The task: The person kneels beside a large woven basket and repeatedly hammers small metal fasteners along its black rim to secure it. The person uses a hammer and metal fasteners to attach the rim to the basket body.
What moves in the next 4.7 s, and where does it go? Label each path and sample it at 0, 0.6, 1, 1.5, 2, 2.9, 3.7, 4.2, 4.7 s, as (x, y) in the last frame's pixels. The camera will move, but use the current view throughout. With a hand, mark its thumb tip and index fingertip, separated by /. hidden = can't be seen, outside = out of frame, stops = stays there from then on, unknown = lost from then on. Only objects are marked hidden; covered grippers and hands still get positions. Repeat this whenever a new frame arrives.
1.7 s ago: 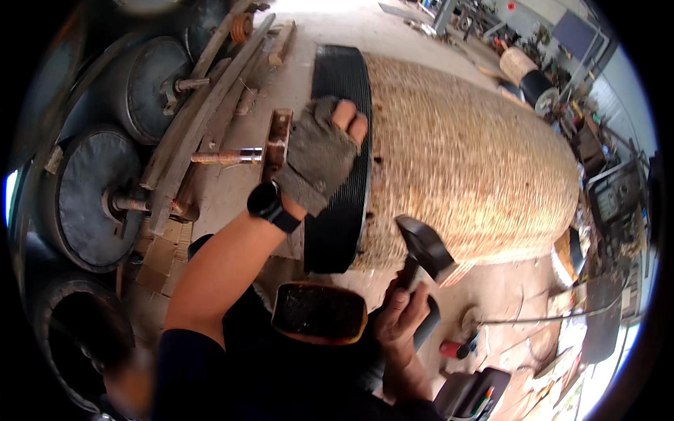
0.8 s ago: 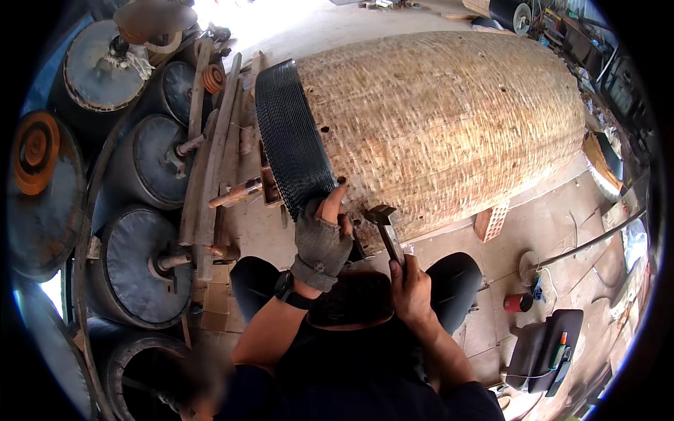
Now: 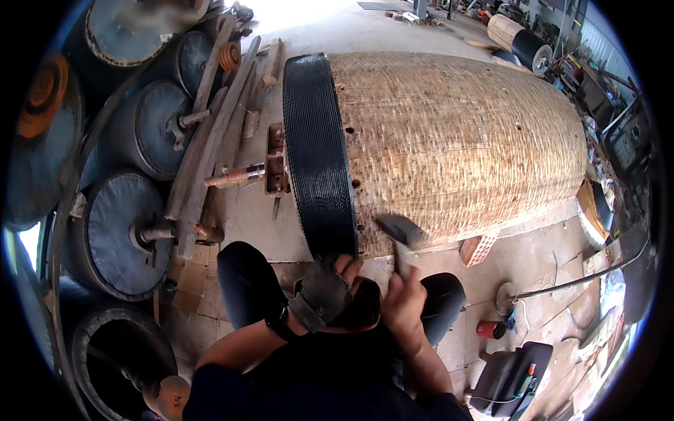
steel-headed hammer: (402, 243) (435, 259) (445, 267) (385, 233) (390, 251) (393, 237) (382, 251) (385, 249) (403, 258)
large woven-textured barrel with black rim: (434, 149) (434, 149) (434, 149) (434, 149) (434, 149) (427, 161) stops
left hand: (357, 282)/(359, 256) (361, 316)/(355, 311) (366, 311)/(361, 308) (365, 319)/(367, 307) (332, 168)/(339, 153) (319, 146)/(327, 132) (349, 233)/(353, 201) (360, 235)/(349, 194) (356, 324)/(354, 311)
right hand: (390, 273)/(396, 269) (410, 282)/(401, 283) (410, 281)/(403, 282) (388, 264)/(396, 273) (388, 282)/(394, 277) (388, 265)/(400, 261) (383, 286)/(392, 280) (383, 282)/(393, 279) (393, 288)/(394, 288)

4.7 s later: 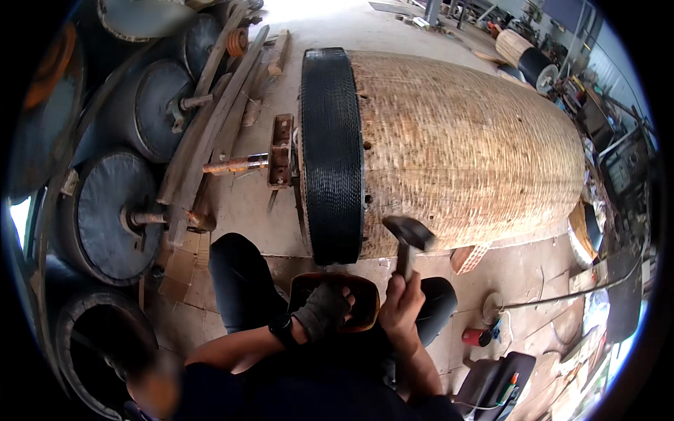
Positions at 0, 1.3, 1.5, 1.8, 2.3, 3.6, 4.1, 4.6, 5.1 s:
steel-headed hammer: (406, 246) (395, 234) (439, 275) (434, 267) (396, 253) (396, 254) (406, 262) (386, 244) (414, 242)
large woven-textured barrel with black rim: (440, 155) (440, 155) (440, 155) (440, 155) (439, 172) stops
left hand: (350, 314)/(348, 301) (347, 238)/(356, 219) (347, 171)/(358, 154) (346, 161)/(354, 145) (325, 130)/(343, 116) (365, 232)/(373, 200) (356, 264)/(362, 236) (355, 319)/(354, 313) (354, 318)/(355, 313)
right hand: (395, 276)/(396, 276) (390, 265)/(392, 275) (405, 280)/(404, 281) (408, 285)/(404, 285) (391, 284)/(395, 291) (390, 284)/(394, 282) (391, 286)/(393, 281) (383, 278)/(385, 286) (400, 270)/(385, 284)

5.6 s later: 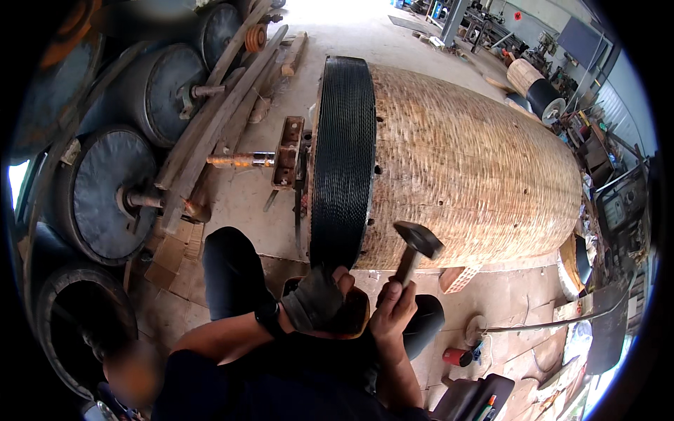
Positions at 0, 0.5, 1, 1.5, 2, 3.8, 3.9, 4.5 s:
steel-headed hammer: (413, 252) (391, 246) (428, 269) (388, 265) (383, 274) (384, 263) (389, 271) (386, 264)
large woven-textured barrel with black rim: (442, 167) (442, 167) (442, 167) (442, 195) (441, 188) stops
left hand: (348, 292)/(348, 282) (362, 185)/(378, 170) (363, 176)/(376, 163) (352, 160)/(368, 149) (356, 246)/(371, 229) (339, 328)/(336, 322) (339, 327)/(335, 322) (341, 327)/(342, 319)
right hand: (394, 281)/(391, 283) (379, 281)/(385, 283) (402, 289)/(398, 289) (380, 297)/(389, 296) (372, 305)/(380, 303) (379, 297)/(381, 298) (382, 301)/(382, 304) (382, 297)/(386, 305)

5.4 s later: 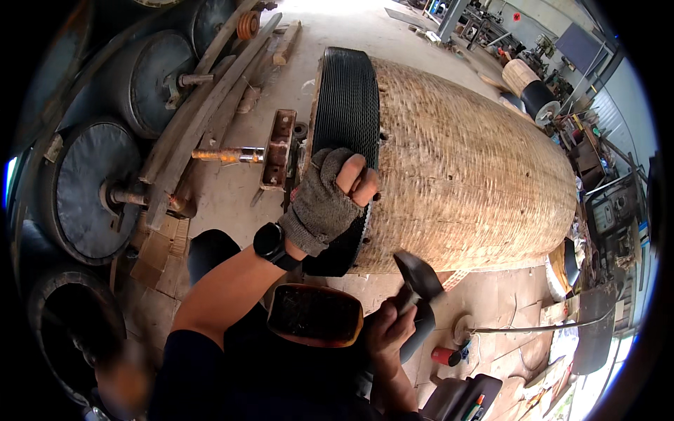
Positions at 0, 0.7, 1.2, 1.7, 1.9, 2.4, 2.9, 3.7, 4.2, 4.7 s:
steel-headed hammer: (414, 284) (393, 265) (388, 268) (387, 259) (384, 253) (383, 248) (413, 285) (386, 254) (403, 288) (400, 261)
large woven-textured barrel with black rim: (442, 168) (436, 187) (442, 183) stops
left hand: (356, 179)/(371, 171) (348, 139)/(370, 126) (357, 214)/(373, 202) (350, 228)/(366, 204) (355, 228)/(370, 201) (365, 234)/(377, 200) (345, 297)/(357, 277) (345, 307)/(349, 291) (361, 192)/(377, 178) (363, 185)/(378, 175)
right hand: (384, 299)/(390, 298) (383, 294)/(390, 294) (378, 300)/(383, 300) (378, 293)/(384, 291) (378, 290)/(385, 286) (378, 287)/(388, 286) (387, 295)/(392, 291) (382, 288)/(386, 291) (379, 297)/(384, 293) (384, 292)/(383, 293)

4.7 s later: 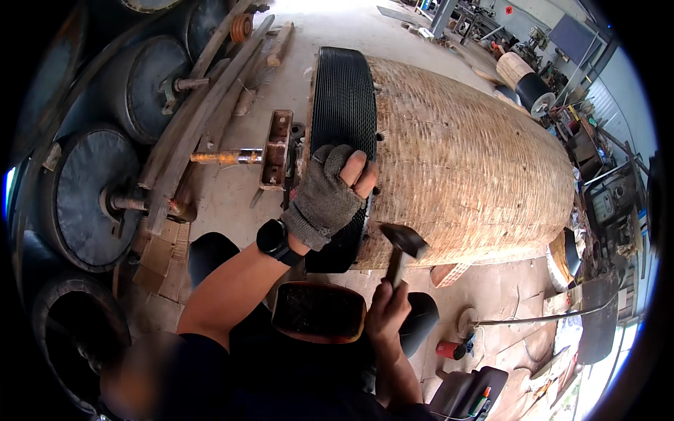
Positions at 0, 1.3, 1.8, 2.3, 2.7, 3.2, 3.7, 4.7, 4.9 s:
steel-headed hammer: (400, 253) (393, 239) (399, 257) (380, 257) (379, 257) (383, 259) (389, 259) (428, 313) (389, 260)
large woven-textured barrel with black rim: (440, 164) (440, 164) (436, 177) stops
left hand: (359, 176)/(373, 165) (357, 167)/(371, 154) (351, 150)/(365, 138) (352, 230)/(373, 210) (346, 244)/(370, 216) (360, 242)/(372, 206) (361, 241)/(371, 203) (339, 322)/(333, 319) (338, 323)/(333, 319)
right hand: (385, 285)/(384, 286) (384, 276)/(388, 281) (381, 286)/(393, 274) (376, 291)/(382, 292) (374, 292)/(382, 291) (379, 291)/(385, 291) (379, 291)/(388, 291) (393, 306)/(390, 305) (381, 295)/(383, 298)

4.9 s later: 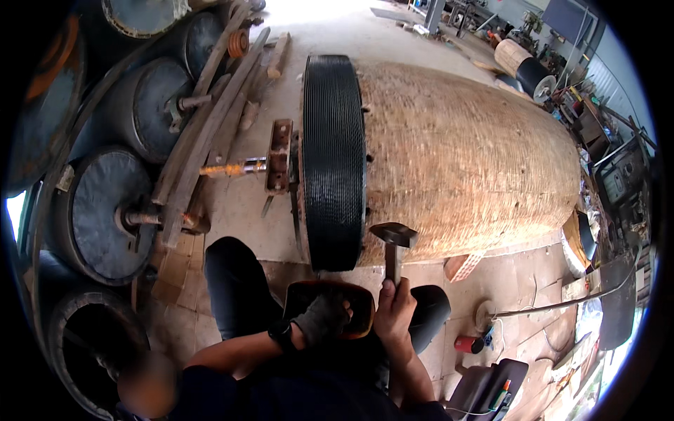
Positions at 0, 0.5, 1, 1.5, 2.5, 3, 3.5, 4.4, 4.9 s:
steel-headed hammer: (393, 248) (417, 279) (384, 243) (420, 282) (408, 250) (386, 238) (394, 262) (392, 260) (397, 260)
large woven-textured barrel with black rim: (438, 162) (438, 162) (438, 162) (438, 162) (438, 162) (432, 173) stops
left hand: (348, 317)/(343, 314) (355, 307)/(350, 301) (352, 176)/(352, 167) (359, 169)/(359, 161) (356, 143)/(365, 129) (346, 123)/(357, 113) (352, 239)/(369, 221) (366, 239)/(367, 203) (352, 293)/(360, 274)
right hand: (387, 284)/(389, 288) (392, 290)/(398, 283) (381, 276)/(375, 288) (397, 292)/(397, 290) (394, 280)/(398, 281) (385, 273)/(396, 269) (386, 294)/(396, 292) stops

